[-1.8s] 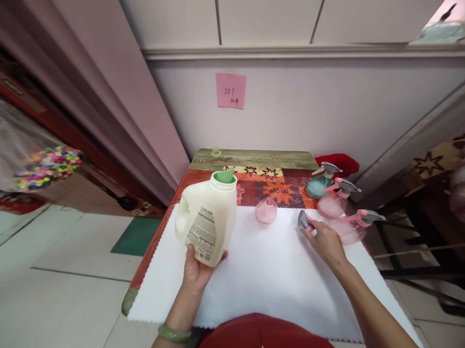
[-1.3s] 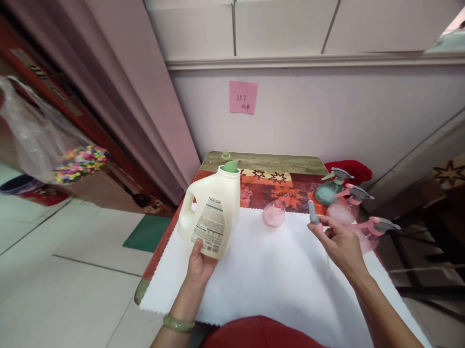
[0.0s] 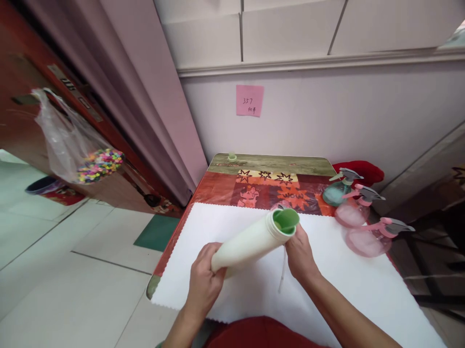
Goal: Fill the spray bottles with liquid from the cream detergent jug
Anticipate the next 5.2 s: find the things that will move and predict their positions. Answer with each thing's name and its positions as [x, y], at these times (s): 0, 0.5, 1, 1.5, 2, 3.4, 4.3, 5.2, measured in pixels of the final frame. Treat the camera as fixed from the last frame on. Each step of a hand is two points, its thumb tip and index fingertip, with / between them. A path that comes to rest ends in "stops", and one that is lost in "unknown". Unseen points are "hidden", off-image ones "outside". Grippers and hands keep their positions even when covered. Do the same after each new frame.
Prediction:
cream detergent jug: [251, 243] [207, 186] stops
translucent pink bottle: [278, 206] [278, 206] [278, 206] [278, 206] [283, 213] [290, 242] [288, 228] [285, 223]
grey and pink spray head: hidden [336, 214] [357, 217] [360, 178] hidden [315, 182] [318, 178] [325, 178]
left hand: [229, 263]/[225, 253] [199, 197]/[195, 199] [206, 203]/[194, 201] [276, 230]/[262, 209] [288, 224]/[275, 204] [260, 216]/[297, 241] [289, 240]/[266, 214] [286, 236]/[269, 212]
right hand: [282, 219]/[279, 223] [350, 219]/[333, 220] [362, 224]/[357, 237] [337, 188]/[338, 185] unknown

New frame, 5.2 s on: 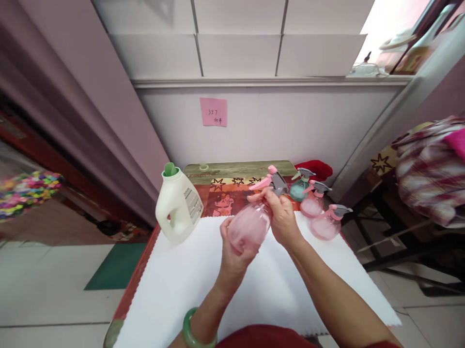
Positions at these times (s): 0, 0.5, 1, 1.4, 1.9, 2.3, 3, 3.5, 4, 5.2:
translucent pink bottle: [249, 226] [248, 231] [251, 229] [246, 231] [250, 228] [285, 197] stops
grey and pink spray head: [275, 181] [280, 185] [277, 182] [270, 187] [265, 200] [292, 181] stops
left hand: [256, 238]/[240, 219] [218, 254]/[213, 220] [245, 236]/[240, 223] [253, 244]/[230, 222] [259, 248]/[237, 223] [257, 257]/[249, 234] [252, 249]/[245, 234] [278, 280]/[271, 245] [232, 249]/[241, 252] [246, 249]/[243, 221]
right hand: [267, 191]/[259, 198] [275, 193]/[266, 201] [271, 195]/[260, 199] [261, 200]/[254, 196] [248, 233]/[257, 213] [279, 198]/[293, 191] [266, 236]/[273, 220] [283, 228]/[259, 216] [253, 265]/[245, 266] [253, 240]/[257, 213]

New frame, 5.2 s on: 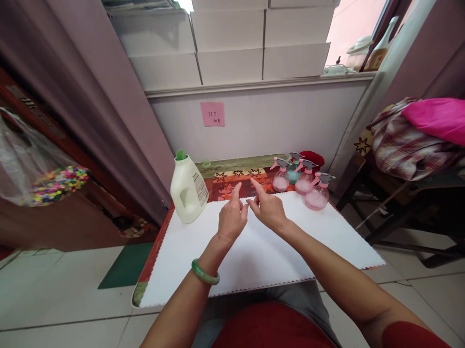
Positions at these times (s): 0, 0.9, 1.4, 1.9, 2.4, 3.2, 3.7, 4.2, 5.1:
cream detergent jug: [188, 189] [188, 189] [188, 189] [188, 189] [205, 184] [234, 196] [232, 191] [229, 189] [231, 187]
left hand: [245, 206]/[241, 185] [238, 206]/[234, 178] [240, 207]/[237, 182] [188, 200]/[165, 196] [204, 193]/[198, 189] [260, 215]/[253, 203] [236, 211]/[210, 196] [234, 211]/[212, 199] [227, 213]/[218, 206]
right hand: [251, 201]/[252, 180] [262, 197]/[256, 171] [257, 200]/[254, 176] [272, 215]/[273, 213] [274, 216]/[274, 216] [252, 217]/[252, 209] [250, 198]/[251, 197] [255, 201]/[260, 191] [299, 195]/[320, 188]

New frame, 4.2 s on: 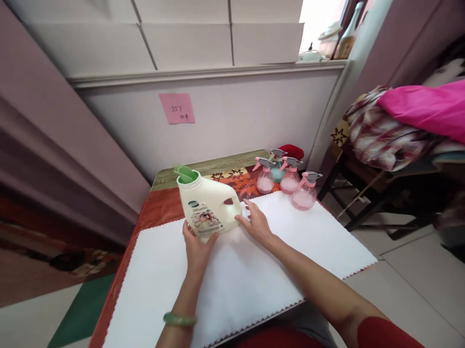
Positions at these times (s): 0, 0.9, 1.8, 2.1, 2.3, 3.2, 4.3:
translucent pink bottle: [304, 197] [301, 197] [230, 294] [227, 287] [224, 279] [232, 271] [235, 172]
grey and pink spray head: [311, 178] [314, 176] [198, 230] [185, 244] [179, 241] [173, 238] [166, 252]
left hand: [216, 232]/[187, 220] [205, 246]/[192, 235] [191, 251]/[215, 258] [195, 253]/[211, 260] [188, 249]/[206, 248] [173, 245]/[199, 236] [167, 257]/[173, 251]
right hand: [240, 214]/[244, 201] [290, 202]/[310, 191] [248, 249]/[206, 309] [246, 253]/[213, 286] [236, 293]/[231, 248] [242, 300]/[227, 252] [233, 191]/[242, 158]

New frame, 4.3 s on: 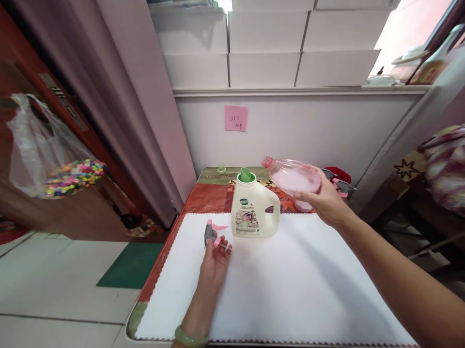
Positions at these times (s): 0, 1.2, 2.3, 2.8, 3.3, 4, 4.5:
translucent pink bottle: [294, 178] [277, 172] [278, 171] [277, 169] [276, 166] [274, 162] [267, 154]
right hand: [292, 194]/[301, 167] [281, 184]/[282, 161] stops

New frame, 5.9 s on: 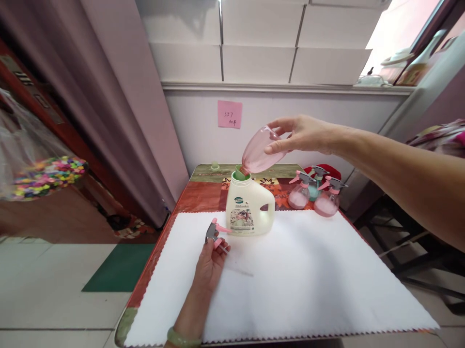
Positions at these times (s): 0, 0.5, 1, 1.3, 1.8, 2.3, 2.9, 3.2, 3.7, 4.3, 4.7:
translucent pink bottle: [263, 150] [293, 215] [290, 256] [276, 259] [284, 267] [286, 269] [280, 270] [277, 275] [276, 267] [278, 265] [280, 271]
grey and pink spray head: [213, 231] [195, 228] [192, 218] [228, 220] [233, 220] [238, 222] [230, 219] [234, 219] [232, 217] [234, 220] [235, 220]
left hand: [211, 238]/[215, 236] [194, 233]/[201, 229] [190, 227]/[199, 220] [223, 228]/[232, 224] [235, 229]/[242, 227] [242, 229]/[248, 231] [227, 223]/[234, 227] [235, 225]/[242, 230] [230, 222]/[236, 226] [236, 227]/[241, 226] [238, 228]/[243, 229]
right hand: [264, 152]/[262, 135] [310, 217]/[294, 208] [302, 271]/[300, 237] [281, 282]/[291, 242] [277, 291]/[305, 259] [277, 285]/[301, 271] [274, 289]/[290, 276] [271, 294]/[290, 279] [268, 289]/[292, 263] [266, 291]/[293, 252] [268, 293]/[295, 261]

